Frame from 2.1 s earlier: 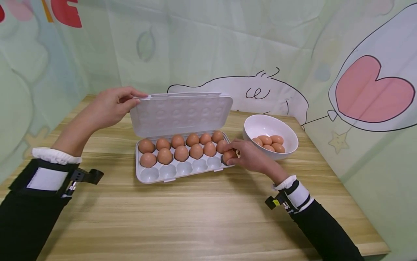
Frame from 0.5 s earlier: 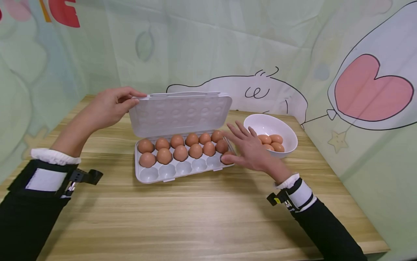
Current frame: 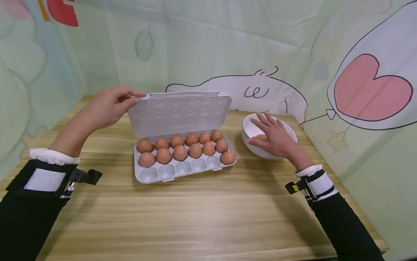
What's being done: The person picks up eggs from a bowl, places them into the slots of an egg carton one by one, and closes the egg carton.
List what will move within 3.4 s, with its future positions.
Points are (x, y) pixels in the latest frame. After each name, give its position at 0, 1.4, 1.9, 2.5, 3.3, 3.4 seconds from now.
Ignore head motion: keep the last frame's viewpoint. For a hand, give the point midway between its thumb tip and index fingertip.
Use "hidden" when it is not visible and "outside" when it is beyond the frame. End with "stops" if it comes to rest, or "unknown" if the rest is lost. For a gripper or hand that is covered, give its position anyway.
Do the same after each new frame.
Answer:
brown egg: (262, 138) (262, 138) (263, 137) (262, 134) (270, 125) (270, 123)

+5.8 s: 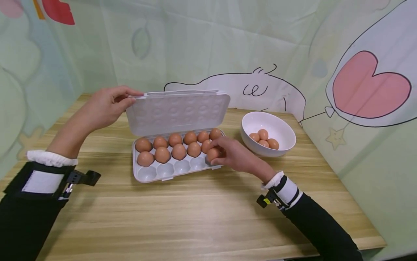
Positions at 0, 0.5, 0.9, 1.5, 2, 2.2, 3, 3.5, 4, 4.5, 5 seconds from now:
right hand: (202, 156) (201, 157) (202, 158) (202, 160) (201, 157) (200, 152) (217, 139) (234, 133) (247, 129) (253, 126) (248, 127)

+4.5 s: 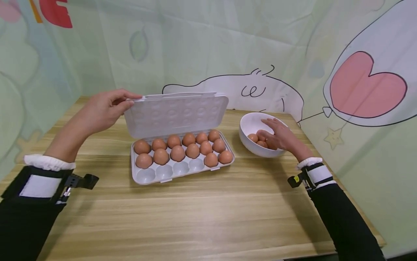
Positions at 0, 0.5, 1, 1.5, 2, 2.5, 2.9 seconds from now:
brown egg: (261, 136) (261, 136) (260, 135) (261, 134) (261, 134) (263, 129) (262, 119)
right hand: (251, 127) (247, 127) (246, 129) (247, 133) (247, 133) (250, 126) (250, 117)

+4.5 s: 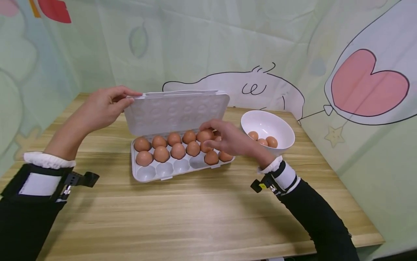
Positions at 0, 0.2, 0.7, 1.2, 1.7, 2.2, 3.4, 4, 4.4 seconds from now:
brown egg: hidden (203, 141) (200, 148) (198, 154) (196, 158) (197, 160) stops

